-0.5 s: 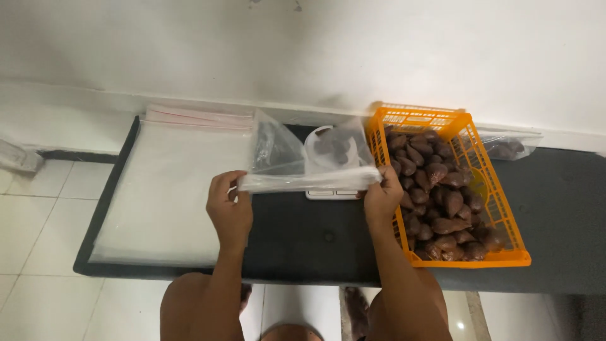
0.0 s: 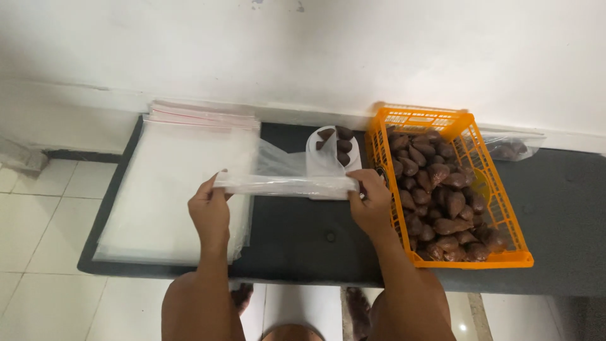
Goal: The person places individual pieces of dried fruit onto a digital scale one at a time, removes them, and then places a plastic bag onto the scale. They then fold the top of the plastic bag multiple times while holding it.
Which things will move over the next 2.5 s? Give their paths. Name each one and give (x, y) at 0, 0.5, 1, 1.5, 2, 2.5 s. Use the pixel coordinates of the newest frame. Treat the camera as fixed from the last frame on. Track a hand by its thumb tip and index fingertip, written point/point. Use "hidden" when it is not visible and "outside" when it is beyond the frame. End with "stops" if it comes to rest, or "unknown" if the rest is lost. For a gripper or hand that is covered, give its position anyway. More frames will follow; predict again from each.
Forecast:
clear plastic bag: (292, 174) (291, 175) (306, 160) (315, 163) (309, 171) (302, 179)
left hand: (223, 184)/(225, 173) (227, 184)/(226, 173) (249, 183)/(237, 170) (255, 183)/(252, 172) (256, 182)/(247, 172) (245, 186)/(242, 179)
right hand: (354, 183)/(346, 174) (354, 183)/(349, 172) (372, 178)/(376, 166) (385, 174)/(387, 167) (379, 172)/(381, 166) (364, 178)/(368, 170)

